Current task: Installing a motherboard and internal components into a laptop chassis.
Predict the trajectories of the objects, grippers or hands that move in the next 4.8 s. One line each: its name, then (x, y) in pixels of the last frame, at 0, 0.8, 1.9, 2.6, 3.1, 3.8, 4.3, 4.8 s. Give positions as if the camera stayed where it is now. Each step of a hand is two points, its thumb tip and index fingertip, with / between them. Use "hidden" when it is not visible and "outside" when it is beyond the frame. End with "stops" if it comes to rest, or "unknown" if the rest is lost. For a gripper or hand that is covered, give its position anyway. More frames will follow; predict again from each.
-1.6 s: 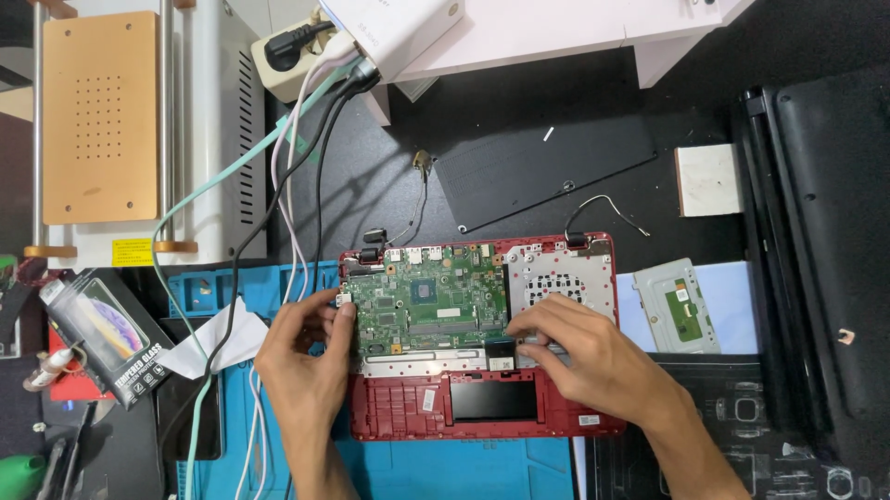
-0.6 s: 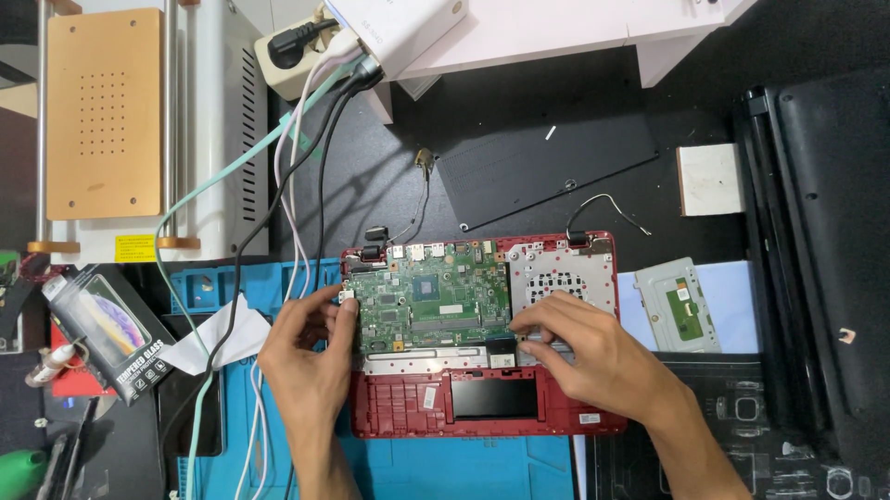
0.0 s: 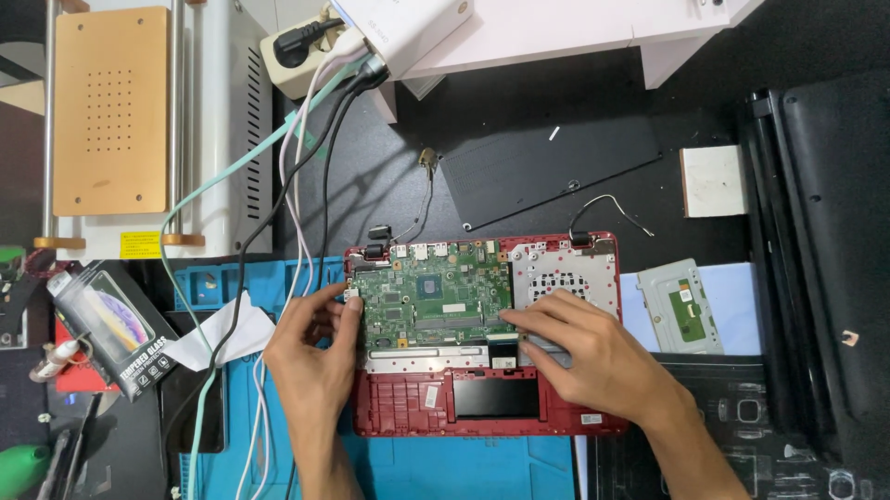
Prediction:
green motherboard: (434, 294) (433, 293) (429, 294) (438, 290) (435, 288) (410, 295) stops
black-handled screwdriver: hidden hidden hidden hidden (318, 380) (305, 379) (304, 409) (350, 420)
left hand: (354, 302)/(340, 285) (354, 300)/(340, 283) (353, 303)/(334, 284) (417, 310)/(402, 273) (444, 322)/(418, 261) (317, 384)/(300, 390) (311, 415)/(300, 411) (351, 427)/(340, 412)
right hand: (529, 349)/(505, 318) (528, 352)/(506, 320) (527, 345)/(502, 322) (513, 340)/(500, 303) (504, 337)/(490, 293) (469, 362)/(453, 332) (432, 359)/(424, 315) (444, 396)/(434, 362)

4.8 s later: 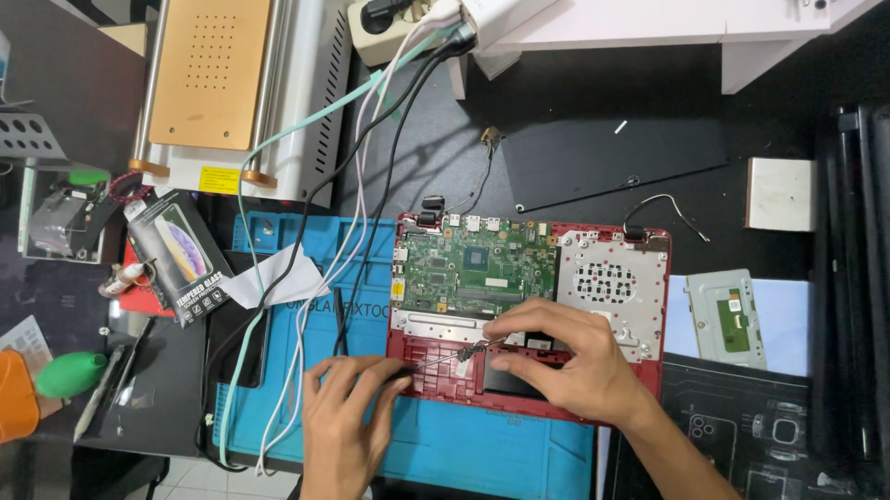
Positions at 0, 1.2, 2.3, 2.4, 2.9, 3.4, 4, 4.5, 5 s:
black-handled screwdriver: (407, 371) (413, 377) (419, 386) (419, 386) (419, 381) (416, 380) (401, 380) (330, 373) (315, 350)
left hand: (402, 380)/(396, 364) (400, 390)/(389, 369) (405, 399)/(394, 377) (406, 399)/(395, 378) (408, 396)/(397, 375) (403, 395)/(395, 374) (388, 393)/(378, 376) (311, 399)/(301, 372) (298, 375)/(292, 348)
right hand: (498, 365)/(495, 330) (503, 359)/(497, 343) (507, 354)/(508, 345) (507, 352)/(508, 343) (506, 350)/(505, 338) (512, 337)/(511, 325) (519, 323)/(520, 316) (485, 347)/(477, 300) (485, 343)/(467, 309)

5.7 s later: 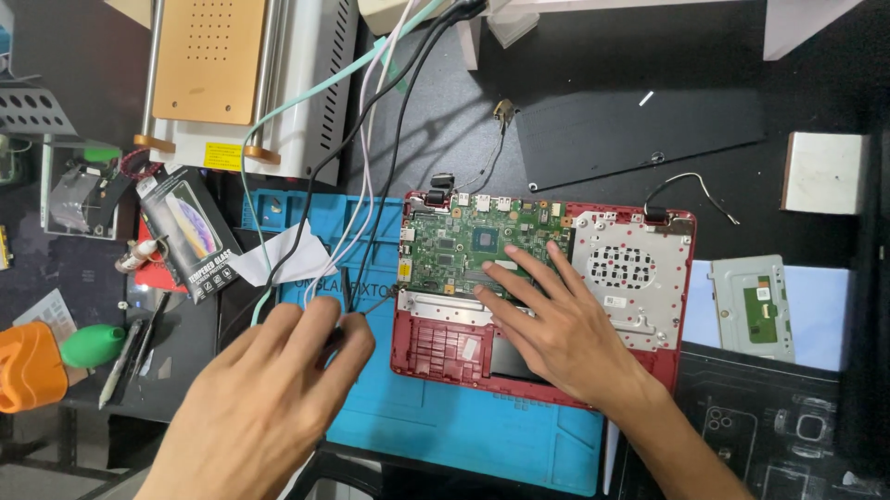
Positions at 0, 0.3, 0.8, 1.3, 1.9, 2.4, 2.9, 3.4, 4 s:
black-handled screwdriver: (338, 329) (340, 328) (361, 316) (352, 321) (358, 316) (363, 313) (367, 315) (324, 310) (358, 324)
left hand: (318, 379)/(339, 324) (314, 377)/(336, 322) (328, 367)/(323, 327) (310, 375)/(336, 328) (331, 366)/(330, 321) (341, 353)/(332, 314) (324, 355)/(337, 324) (275, 347)/(276, 311) (354, 337)/(348, 339)

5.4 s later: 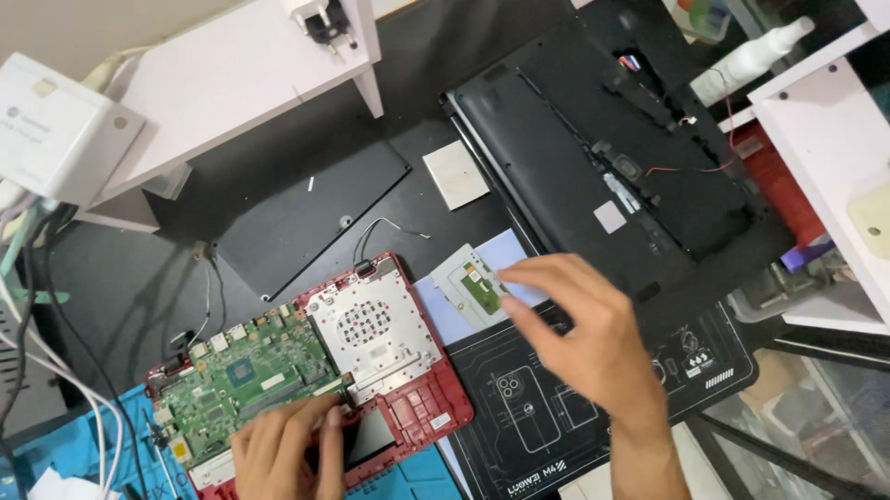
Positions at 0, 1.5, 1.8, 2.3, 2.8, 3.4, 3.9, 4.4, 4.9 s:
silver touchpad with green circuit board: (470, 287) (475, 283) (478, 285) (480, 288) (473, 291) (471, 314) (419, 448) outside outside
left hand: (333, 410)/(328, 400) (304, 410)/(297, 396) (239, 451)/(232, 437) (258, 465)/(241, 433) (267, 469)/(246, 430) (272, 466)/(249, 428) (387, 469)/(370, 429) outside outside
right hand: (507, 304)/(503, 278) (480, 311)/(492, 244) (482, 307)/(494, 243) (483, 310)/(499, 242) (475, 311)/(485, 253) (477, 306)/(469, 265) (422, 455)/(392, 419) (423, 481)/(387, 433) (417, 473)/(409, 443)

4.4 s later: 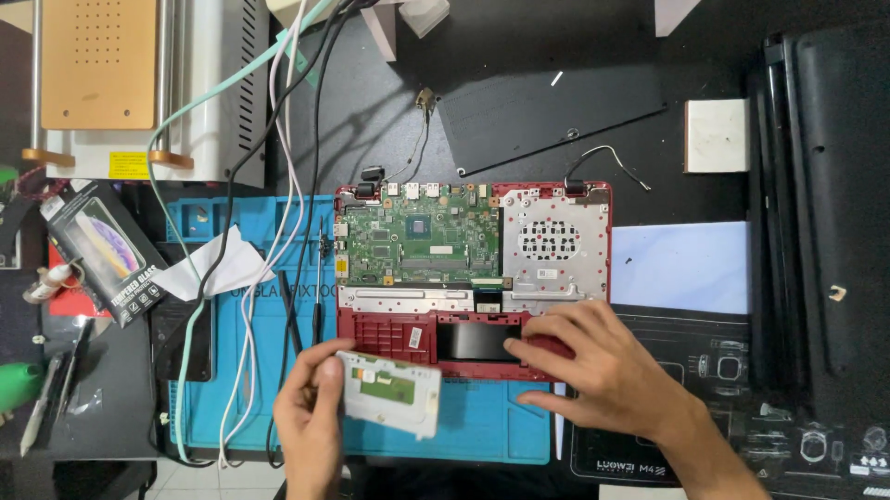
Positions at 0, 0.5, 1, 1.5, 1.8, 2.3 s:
silver touchpad with green circuit board: (389, 392) (433, 463) (435, 440) (452, 362) (471, 354) (473, 355)
left hand: (337, 365)/(348, 349) (406, 412)/(421, 403) (396, 403)/(406, 399) (387, 375)/(402, 379) (409, 369)/(422, 376) (414, 368)/(433, 377)
right hand: (523, 406)/(511, 349) (516, 396)/(522, 368) (511, 397)/(520, 369) (513, 402)/(518, 370) (514, 404)/(519, 371) (520, 385)/(517, 368)

